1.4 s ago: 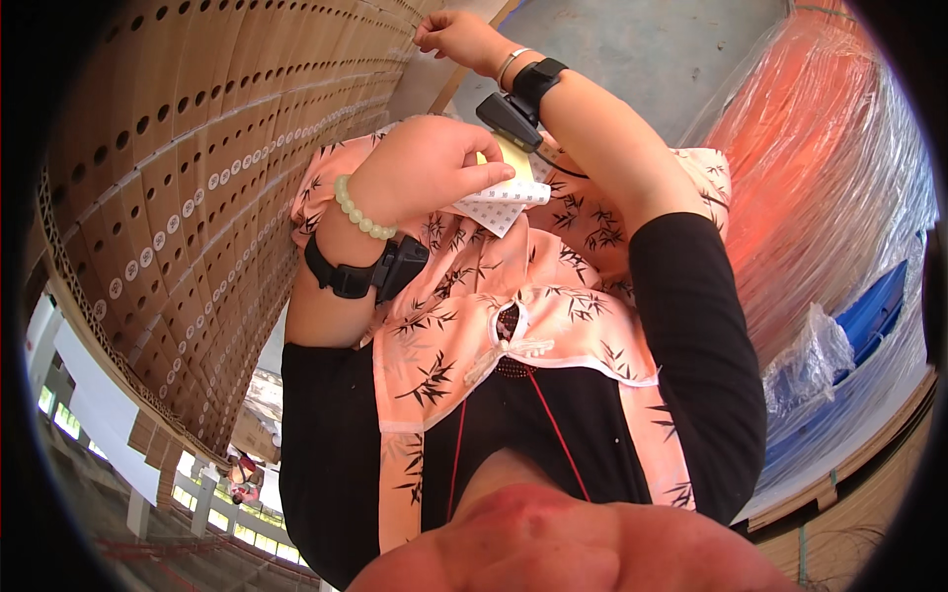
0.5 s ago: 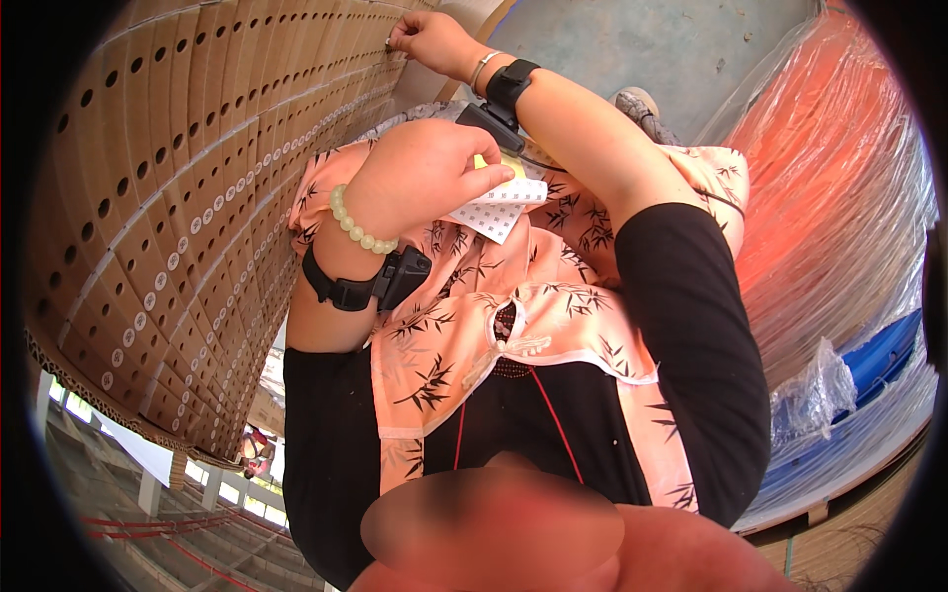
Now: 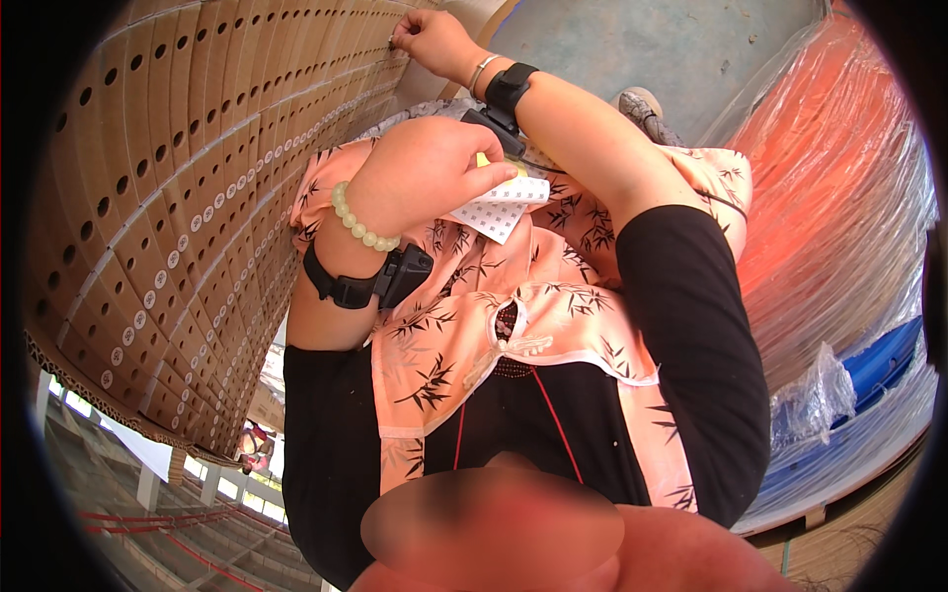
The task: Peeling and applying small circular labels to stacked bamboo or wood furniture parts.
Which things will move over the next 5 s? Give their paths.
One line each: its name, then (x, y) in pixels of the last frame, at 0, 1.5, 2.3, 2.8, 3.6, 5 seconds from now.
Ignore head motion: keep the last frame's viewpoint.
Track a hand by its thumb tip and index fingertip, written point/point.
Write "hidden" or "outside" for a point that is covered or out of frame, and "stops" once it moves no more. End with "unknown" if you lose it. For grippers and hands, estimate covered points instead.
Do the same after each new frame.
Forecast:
white sticker sheet with yellow backing: (499, 198) (513, 169) (542, 113) (568, 77) (599, 55) (549, 100)
left hand: (504, 171)/(491, 157) (504, 151)/(497, 135) (525, 45)/(528, 31) outside (568, 7)/(570, 1) (540, 28)/(542, 17)
right hand: (394, 41)/(398, 41) (438, 4)/outside (568, 27)/(562, 16) (580, 4)/outside (580, 6)/(582, 2) (566, 15)/(560, 10)

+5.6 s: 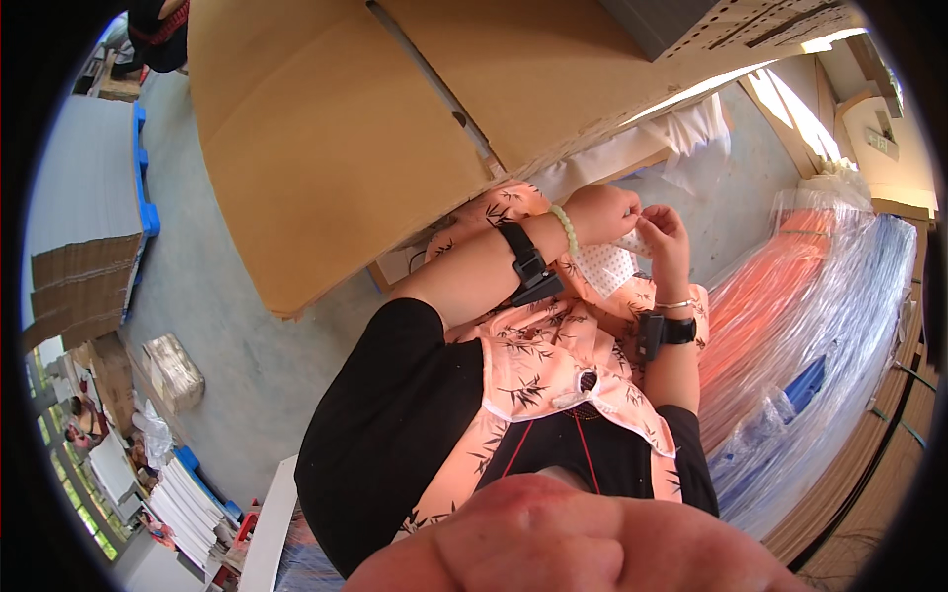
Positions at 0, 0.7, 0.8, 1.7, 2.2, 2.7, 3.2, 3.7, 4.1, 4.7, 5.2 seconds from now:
white sticker sheet with yellow backing: (607, 263) (605, 265) (606, 264) (601, 285) (589, 311) (589, 317) (588, 317) (589, 317) (588, 312) (608, 244) (617, 221)
small round white label: hidden hidden hidden (618, 165) (550, 168) (536, 163) (531, 162) (531, 165) hidden hidden hidden
left hand: (635, 219)/(632, 214) (634, 219)/(632, 214) (634, 219)/(632, 215) (615, 273)/(609, 279) (562, 271)/(550, 287) (577, 265)/(560, 283) (576, 264)/(560, 282) (578, 267)/(560, 283) (579, 258)/(561, 277) (572, 175)/(569, 168) (605, 205)/(608, 198)
right hand: (643, 216)/(645, 214) (643, 222)/(644, 219) (644, 221)/(644, 220) (636, 156)/(629, 156) (556, 169)/(551, 171) (538, 164)/(536, 168) (534, 164)/(531, 167) (535, 166)/(535, 166) (527, 162)/(521, 163) (659, 138)/(652, 133) (642, 209)/(644, 208)

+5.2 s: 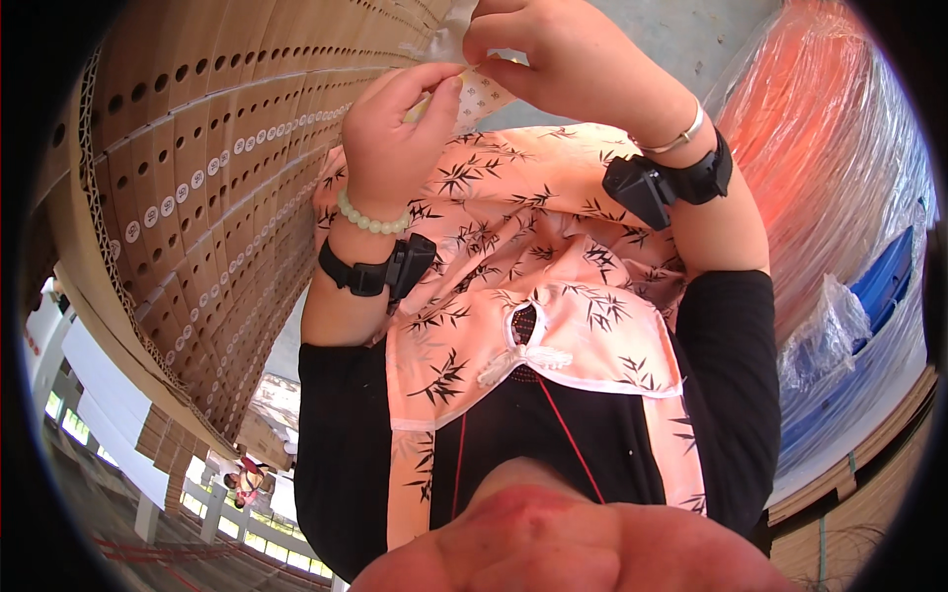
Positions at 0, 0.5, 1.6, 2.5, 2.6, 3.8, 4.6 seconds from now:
white sticker sheet with yellow backing: (474, 98) (476, 105) (469, 120) (504, 156) (504, 156) (489, 179) (497, 181)
small round white label: hidden hidden (453, 74) outside outside (390, 57) (396, 54)
left hand: (450, 83)/(449, 70) (456, 87)/(455, 76) (447, 85)/(442, 80) (492, 156)/(490, 151) (496, 161)/(493, 157) (490, 182)/(482, 179) (497, 184)/(489, 180)
right hand: (493, 61)/(496, 56) (496, 69)/(494, 65) (470, 67)/(466, 55) outside/(434, 7) outside/(431, 6) (387, 58)/(391, 61) (391, 53)/(398, 54)

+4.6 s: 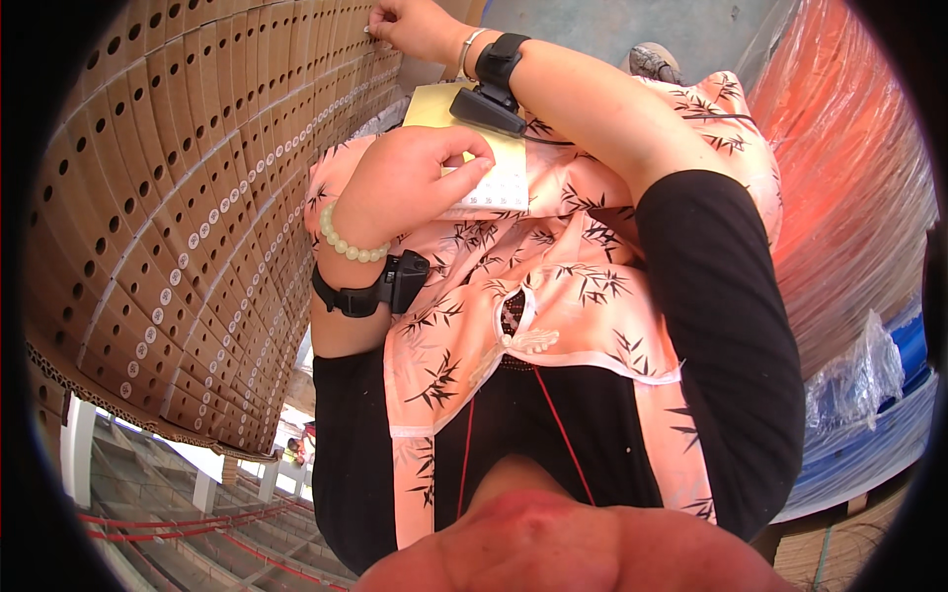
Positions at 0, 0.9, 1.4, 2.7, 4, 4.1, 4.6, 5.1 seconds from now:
white sticker sheet with yellow backing: (486, 160) (482, 163) (483, 167) (458, 115) (444, 110) (448, 111) (452, 109) (433, 106)
left hand: (484, 165)/(478, 159) (477, 164)/(471, 158) (477, 163)/(471, 158) (446, 140)/(440, 126) (419, 89)/(415, 69) (422, 92)/(418, 71) (401, 85)/(404, 75) (385, 78)/(387, 62)
right hand: (361, 31)/(370, 29) (359, 31)/(369, 34) (362, 28)/(370, 24) (364, 28)/(381, 25) (429, 60)/(421, 54) (433, 61)/(421, 54) (415, 63)/(399, 57) (410, 64)/(411, 60)

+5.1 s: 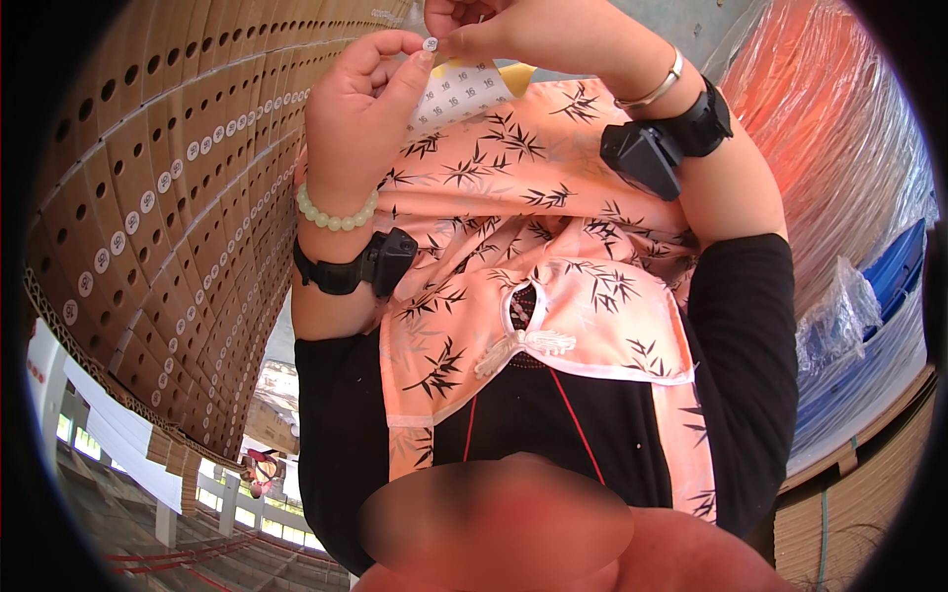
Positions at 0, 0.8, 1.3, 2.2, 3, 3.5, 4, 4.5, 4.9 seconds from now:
white sticker sheet with yellow backing: (462, 92) (481, 132) (476, 154) (479, 162) (480, 168) (480, 167) (479, 164) (477, 163) (486, 158)
small round white label: (430, 44) (387, 37) (375, 36) (374, 47) (374, 53) (372, 51) (375, 50) hidden hidden
left hand: (424, 56)/(425, 45) (458, 108)/(459, 104) (457, 133)/(454, 129) (460, 146)/(458, 142) (465, 150)/(459, 145) (465, 150)/(460, 142) (466, 151)/(460, 143) (476, 164)/(468, 156) (473, 145)/(470, 134)
right hand: (460, 42)/(461, 39) outside (374, 36)/(380, 40) (376, 48)/(388, 51) (376, 54)/(387, 54) (377, 50)/(388, 49) (391, 46)/(402, 38) (391, 61)/(387, 61) (398, 47)/(398, 50)

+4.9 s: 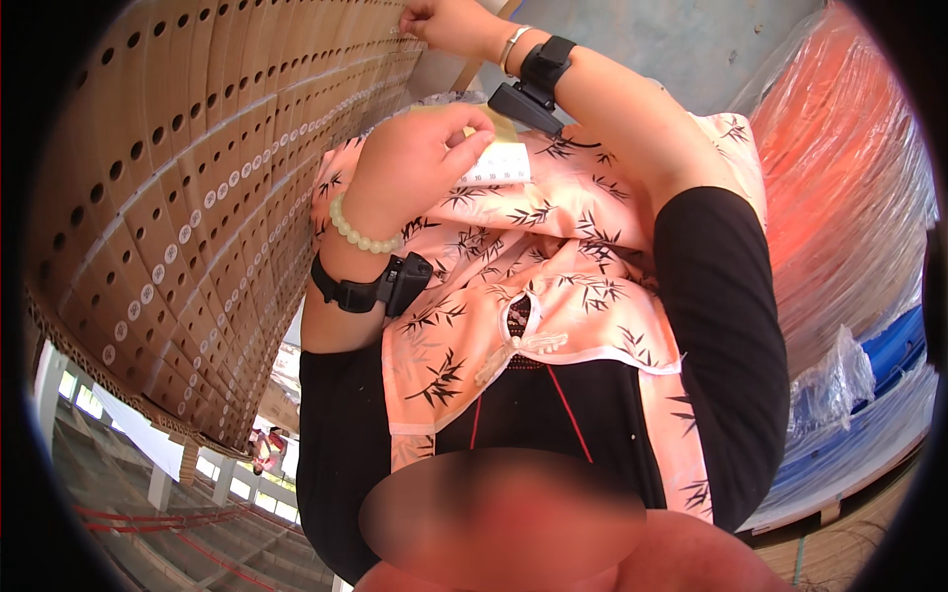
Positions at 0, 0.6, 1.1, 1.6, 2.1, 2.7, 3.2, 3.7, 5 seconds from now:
white sticker sheet with yellow backing: (496, 152) outside (525, 27) (503, 17) outside outside outside outside outside
left hand: (484, 139)/(481, 125) outside outside outside outside outside outside outside outside
right hand: (406, 22)/(407, 23) (526, 15)/outside outside outside unknown

